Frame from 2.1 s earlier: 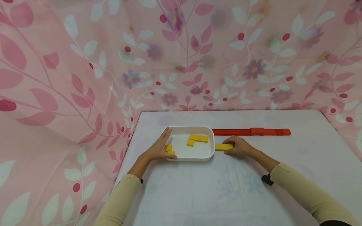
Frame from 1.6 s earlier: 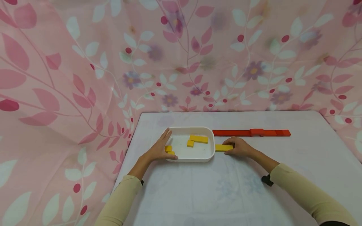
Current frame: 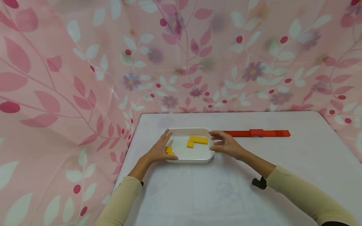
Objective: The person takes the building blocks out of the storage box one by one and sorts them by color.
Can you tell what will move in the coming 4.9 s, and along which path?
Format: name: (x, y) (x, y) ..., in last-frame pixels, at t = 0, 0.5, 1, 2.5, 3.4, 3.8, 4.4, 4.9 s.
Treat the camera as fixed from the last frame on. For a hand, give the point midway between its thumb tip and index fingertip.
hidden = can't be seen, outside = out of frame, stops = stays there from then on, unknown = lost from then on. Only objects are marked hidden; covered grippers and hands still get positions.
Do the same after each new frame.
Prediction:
long yellow block: (199, 140) (199, 140) (199, 140) (195, 145) (190, 142) (192, 142) (204, 139) (220, 139)
right hand: (209, 141) (196, 138) (189, 143) (194, 148) (188, 143) (190, 143) (203, 140) (218, 140)

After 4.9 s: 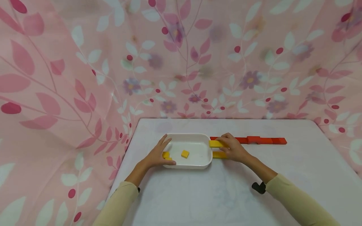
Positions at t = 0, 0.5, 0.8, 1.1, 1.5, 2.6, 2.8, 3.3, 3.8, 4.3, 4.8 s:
long yellow block: (218, 144) (229, 147) (234, 150) (237, 152) (240, 154) stops
right hand: (216, 145) (228, 149) (233, 152) (236, 154) (239, 156) (237, 157) (237, 157) (235, 149) (218, 144) (187, 149) (169, 154)

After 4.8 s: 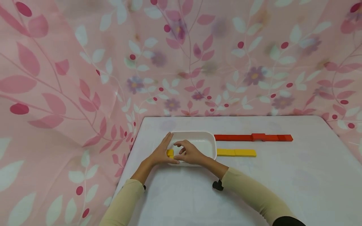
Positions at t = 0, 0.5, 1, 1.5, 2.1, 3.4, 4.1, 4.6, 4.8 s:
yellow cube: (172, 157) (172, 157) (172, 157) (172, 157) (177, 150) (197, 150) (225, 148) (247, 145) (253, 145)
right hand: (173, 152) (173, 157) (173, 158) (173, 159) (176, 153) (195, 153) (224, 150) (246, 148) (253, 147)

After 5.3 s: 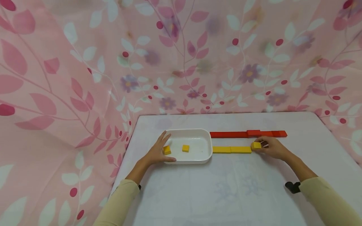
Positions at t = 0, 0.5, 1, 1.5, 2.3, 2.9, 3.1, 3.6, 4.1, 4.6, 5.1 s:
right hand: (255, 148) (254, 150) (253, 150) (253, 150) (253, 149) (253, 138) (242, 137) (205, 147) (179, 151) (170, 149) (165, 150)

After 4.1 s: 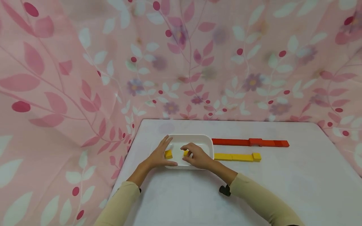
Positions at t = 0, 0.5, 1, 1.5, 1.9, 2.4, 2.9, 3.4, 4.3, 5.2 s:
yellow cube: (168, 154) (168, 154) (168, 154) (168, 154) (168, 154) (168, 156) (169, 155) (172, 149) (180, 150) (208, 149)
right hand: (181, 154) (172, 153) (167, 154) (166, 155) (166, 156) (165, 158) (166, 157) (168, 151) (176, 153) (205, 152)

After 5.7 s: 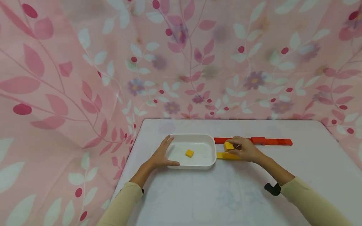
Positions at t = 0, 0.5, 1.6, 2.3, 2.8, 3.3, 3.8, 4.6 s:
yellow cube: (229, 146) (251, 144) (268, 155) stops
right hand: (226, 149) (250, 146) (265, 157) (264, 157) (263, 157) (262, 157) (270, 154) (227, 152)

